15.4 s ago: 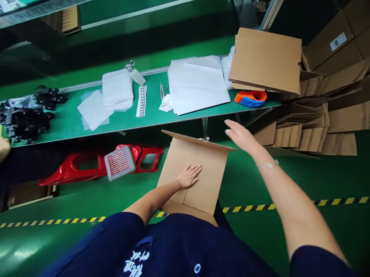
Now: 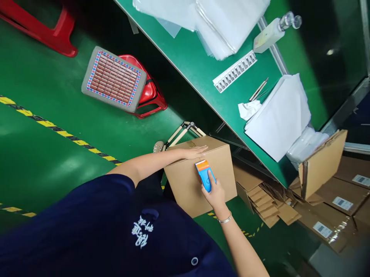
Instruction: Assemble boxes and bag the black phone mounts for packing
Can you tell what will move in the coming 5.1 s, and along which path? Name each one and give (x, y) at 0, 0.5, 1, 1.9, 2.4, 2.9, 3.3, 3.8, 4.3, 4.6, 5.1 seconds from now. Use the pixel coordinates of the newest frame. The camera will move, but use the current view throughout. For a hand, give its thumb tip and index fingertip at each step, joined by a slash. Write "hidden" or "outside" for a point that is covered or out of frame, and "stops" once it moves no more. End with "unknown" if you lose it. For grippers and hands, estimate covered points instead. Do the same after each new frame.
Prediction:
brown cardboard box: (201, 175) (207, 185) (204, 184) (206, 180) (192, 168) (197, 174) (202, 181) (202, 181) (202, 182) stops
orange and blue tape dispenser: (206, 175) (213, 198) (217, 213) (222, 241) (214, 208) (206, 227) (211, 247) (203, 265) (207, 252) (168, 269) (161, 241)
left hand: (205, 154)/(208, 147) (205, 154)/(207, 141) (215, 174)/(218, 163) (212, 216)/(218, 212) (201, 206)/(201, 201) unknown
right hand: (204, 185)/(209, 172) (209, 200)/(212, 185) (212, 218)/(215, 203) (219, 247)/(219, 234) (214, 203)/(212, 202) (201, 229)/(205, 221) (200, 247)/(206, 240) (194, 258)/(205, 252) (198, 245)/(207, 240) (156, 266)/(170, 258) (151, 239)/(163, 232)

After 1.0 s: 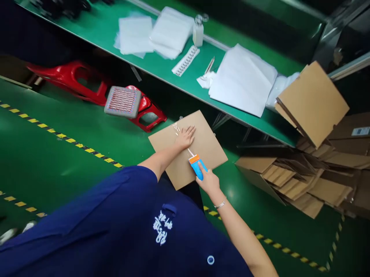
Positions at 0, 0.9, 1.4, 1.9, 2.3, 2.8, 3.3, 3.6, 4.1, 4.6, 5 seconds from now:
orange and blue tape dispenser: (198, 166) (225, 218) (210, 183) (209, 210) (203, 211) (186, 211) (189, 199) (154, 219) (154, 204) (154, 214) (150, 239)
left hand: (194, 137)/(196, 128) (204, 183)/(213, 182) (199, 185)/(201, 182) unknown
right hand: (199, 178)/(201, 163) (227, 230)/(226, 215) (213, 181)/(213, 181) (206, 214)/(212, 208) (194, 215)/(204, 212) (180, 213)/(195, 212) (183, 199)/(196, 200) (144, 221)/(160, 219) (145, 205)/(158, 204) (157, 209)/(161, 210) (151, 243)/(162, 235)

